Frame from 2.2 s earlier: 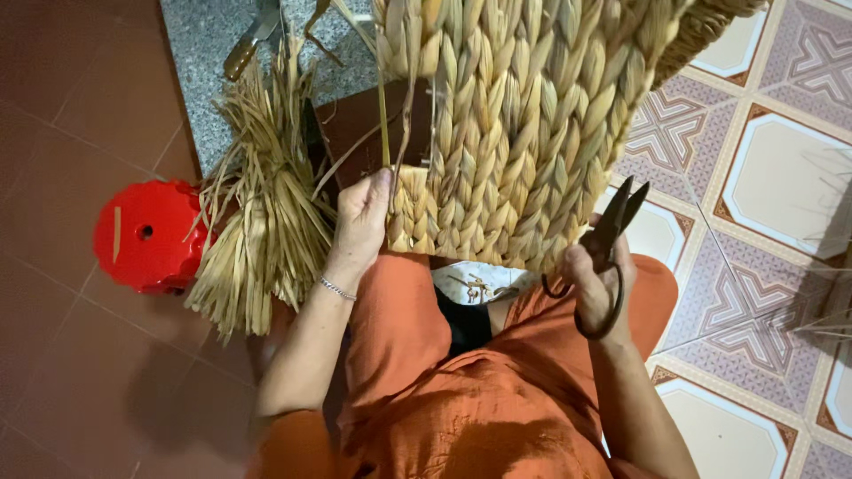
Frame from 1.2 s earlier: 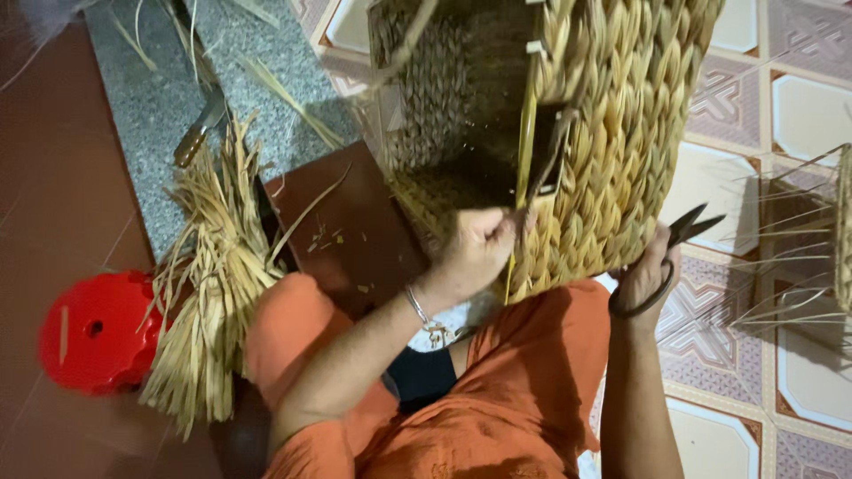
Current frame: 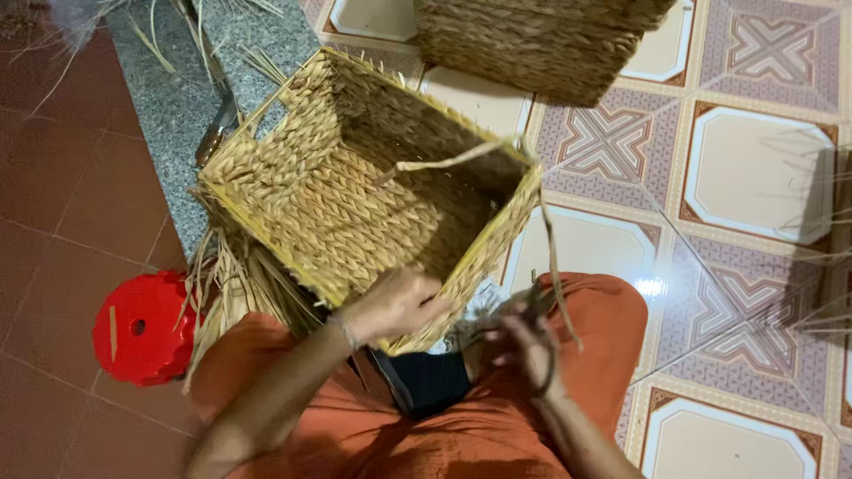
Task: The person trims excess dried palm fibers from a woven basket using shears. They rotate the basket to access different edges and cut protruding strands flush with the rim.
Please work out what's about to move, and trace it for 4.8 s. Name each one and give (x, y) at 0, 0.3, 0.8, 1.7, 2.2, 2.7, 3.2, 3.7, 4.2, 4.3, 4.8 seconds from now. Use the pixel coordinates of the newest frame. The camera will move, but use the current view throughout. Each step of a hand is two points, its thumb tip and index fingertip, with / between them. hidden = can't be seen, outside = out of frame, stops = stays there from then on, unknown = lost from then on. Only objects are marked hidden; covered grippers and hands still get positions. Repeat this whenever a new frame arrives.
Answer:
woven rectangular basket with yellow rim: (373, 197) (372, 190) (382, 189) (391, 191) (390, 193) (389, 202) (384, 196) (384, 187) (380, 194) stops
black metal shears: (532, 326) (616, 249) (586, 232) (565, 221) (565, 226) (563, 224) (563, 222) (566, 215) (593, 237) stops
left hand: (449, 301)/(417, 319) (462, 297)/(437, 304) (515, 222)/(516, 216) (525, 229)/(523, 229) (527, 217)/(519, 230) (526, 229)/(519, 234) (515, 244)/(518, 232) (494, 216)/(499, 209) (509, 130)/(514, 136) (529, 111)/(534, 121) (552, 140)/(556, 138)
right hand: (511, 319)/(511, 308) (601, 232)/(607, 222) (554, 228)/(586, 206) (527, 235)/(565, 194) (529, 237)/(564, 200) (528, 236)/(558, 201) (523, 230)/(559, 198) (530, 225)/(562, 194) (594, 223)/(585, 213) (593, 224)/(586, 216) (587, 222)/(586, 213)

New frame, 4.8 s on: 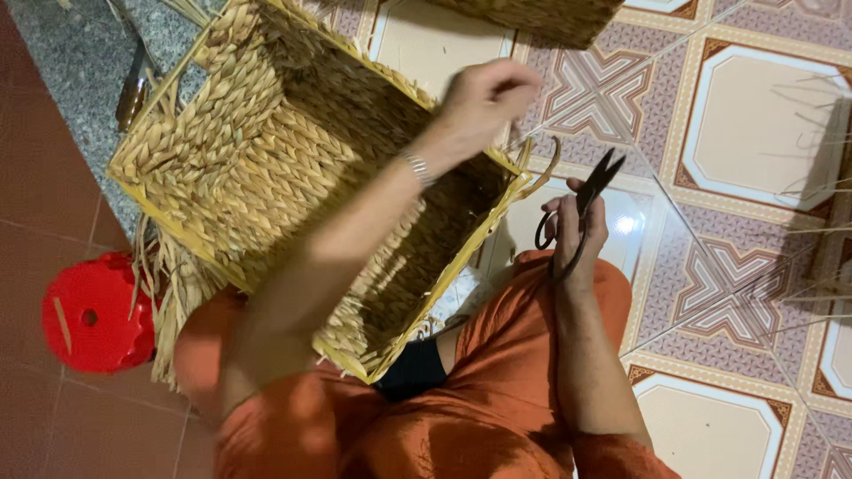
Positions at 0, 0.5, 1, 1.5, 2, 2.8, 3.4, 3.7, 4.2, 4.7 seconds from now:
woven rectangular basket with yellow rim: (317, 176) (317, 176) (324, 187) (360, 176) (341, 141) (321, 140) (313, 146) (283, 147) (303, 123) (314, 127)
black metal shears: (579, 213) (572, 208) (584, 210) (577, 204) (577, 202) (526, 228) (515, 213) (508, 219) stops
left hand: (529, 98)/(534, 94) (410, 238)/(417, 234) (246, 135)/(214, 96) (171, 145)/(128, 140) (53, 118)/(9, 85) outside outside (422, 196)/(428, 188) (460, 195)/(459, 189) (459, 191)/(457, 189)
right hand: (569, 196)/(570, 182) (559, 193)/(564, 176) (577, 191)/(582, 173) (559, 190)/(569, 184) (601, 184)/(563, 194) (502, 245)/(518, 198) (506, 235)/(506, 192) (498, 234)/(502, 191) (495, 236)/(501, 194) (494, 247)/(489, 199)

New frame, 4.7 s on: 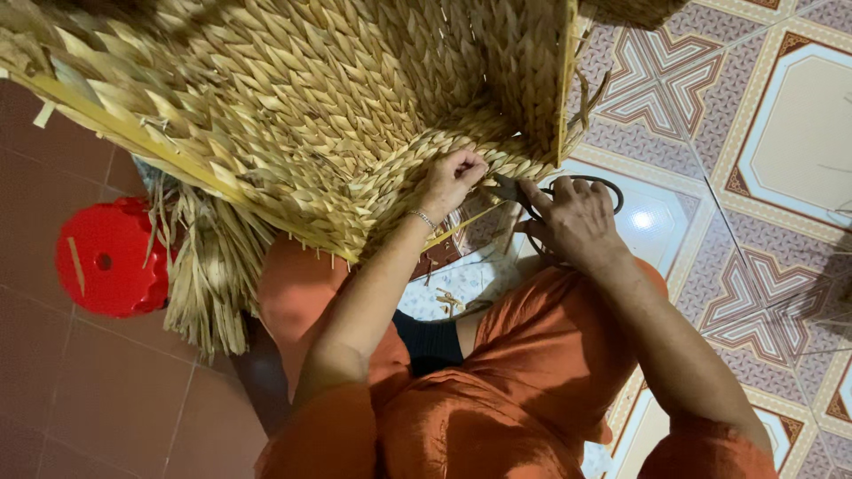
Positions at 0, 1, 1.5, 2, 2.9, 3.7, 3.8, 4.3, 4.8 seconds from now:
black metal shears: (539, 201) (526, 193) (526, 203) (548, 199) (533, 190) (473, 182) (460, 180) stops
left hand: (485, 169)/(483, 166) (477, 160)/(478, 160) (471, 151)/(474, 152) (449, 132)/(450, 126) (451, 134)/(444, 124) (448, 130)/(441, 132) stops
right hand: (522, 228)/(520, 178) (505, 231)/(510, 172) (512, 223)/(522, 179) (531, 208)/(542, 169) (519, 216)/(530, 166) (493, 134)/(448, 163) (485, 136)/(443, 164) stops

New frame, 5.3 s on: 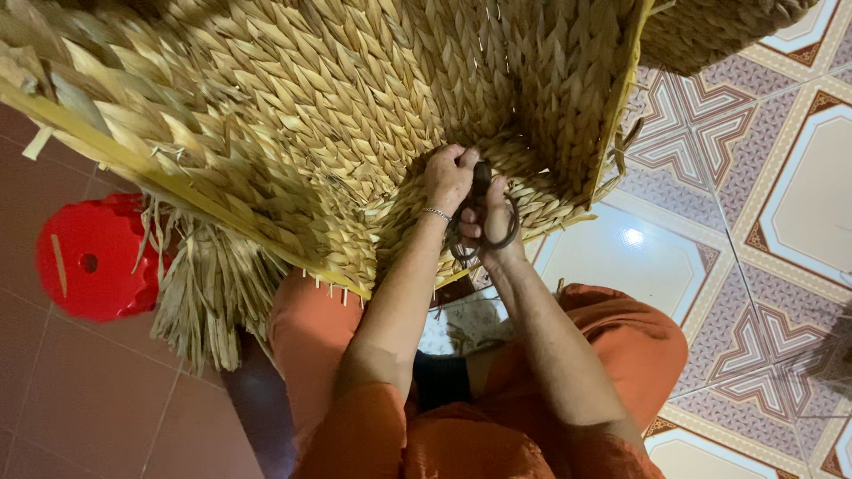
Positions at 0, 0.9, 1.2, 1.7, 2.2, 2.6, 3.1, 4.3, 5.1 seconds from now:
woven rectangular basket with yellow rim: (366, 106) (365, 111) (367, 111) (369, 113) (368, 114) (367, 112) (359, 112) (372, 124) (365, 117)
black metal shears: (482, 206) (486, 217) (486, 212) (493, 194) (488, 189) (548, 219) (554, 233) (513, 197) (553, 222)
left hand: (474, 150)/(466, 158) (465, 164)/(464, 162) (462, 159)/(460, 158) (469, 157)/(464, 150) (465, 154)/(461, 148) (436, 153)/(434, 141) (464, 171)/(464, 167) (466, 167)/(459, 170) (444, 182)/(450, 184)
right hand: (504, 176)/(471, 199) (505, 188)/(471, 199) (516, 174)/(472, 196) (506, 156)/(477, 185) (495, 155)/(478, 176) (567, 180)/(536, 206) (534, 237)/(549, 198) (515, 204)/(500, 172) (541, 244)/(555, 198)

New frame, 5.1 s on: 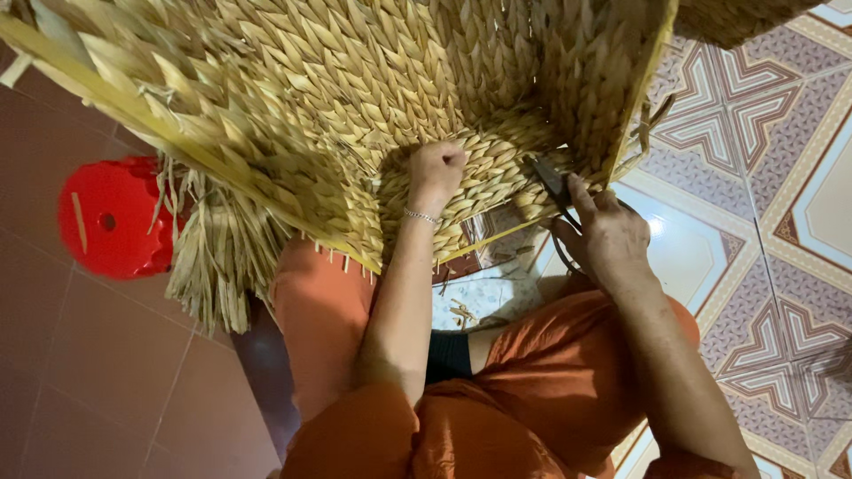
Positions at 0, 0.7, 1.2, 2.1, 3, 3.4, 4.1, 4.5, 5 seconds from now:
woven rectangular basket with yellow rim: (379, 87) (375, 87) (371, 83) (386, 80) (375, 70) (363, 51) (402, 33) (445, 126) (458, 179)
black metal shears: (567, 202) (565, 204) (580, 210) (594, 227) (627, 223) (616, 142) (620, 160) (552, 226) (498, 310)
left hand: (457, 158)/(463, 161) (485, 177)/(484, 176) (487, 174)/(481, 175) (536, 169)/(530, 167) (518, 158)/(520, 146) (519, 164)/(520, 144) (294, 137)/(208, 93) (275, 76)/outside (408, 116)/(502, 39)
right hand: (552, 225)/(571, 177) (541, 230)/(565, 178) (563, 229)/(585, 181) (566, 255)/(595, 205) (585, 223)/(617, 177) (590, 147)/(631, 119) (591, 155)/(616, 137) (529, 217)/(542, 206) (489, 307)/(491, 297)

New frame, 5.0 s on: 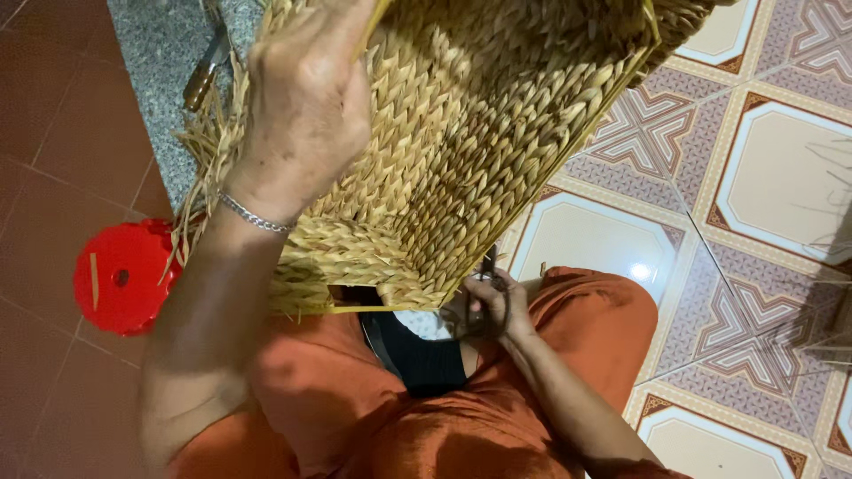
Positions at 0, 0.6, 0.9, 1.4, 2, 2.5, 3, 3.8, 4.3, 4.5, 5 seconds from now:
woven rectangular basket with yellow rim: (413, 140) (487, 130) (485, 136) (483, 125) (420, 136) (427, 133) stops
black metal shears: (482, 286) (635, 255) (668, 256) (640, 248) (629, 245) (670, 247) (682, 214) (695, 250) (692, 248) (686, 254) (661, 257)
left hand: (341, 50)/outside (495, 22)/outside (516, 32)/outside (564, 44)/outside (625, 179)/(608, 181) (632, 181)/(627, 183) (636, 166)/(636, 170) (623, 179)/(629, 158) (642, 196)/(637, 183) (633, 193)/(630, 189) (634, 193)/(630, 195)
right hand: (473, 283)/(475, 275) (651, 240)/(631, 234) (667, 248)/(660, 236) (622, 248)/(639, 231) (625, 253)/(620, 247) (701, 225)/(640, 249) (671, 191)/(667, 236) (669, 268)/(706, 227) (670, 256)/(697, 232) (689, 243)/(668, 252) (707, 226)/(624, 241)

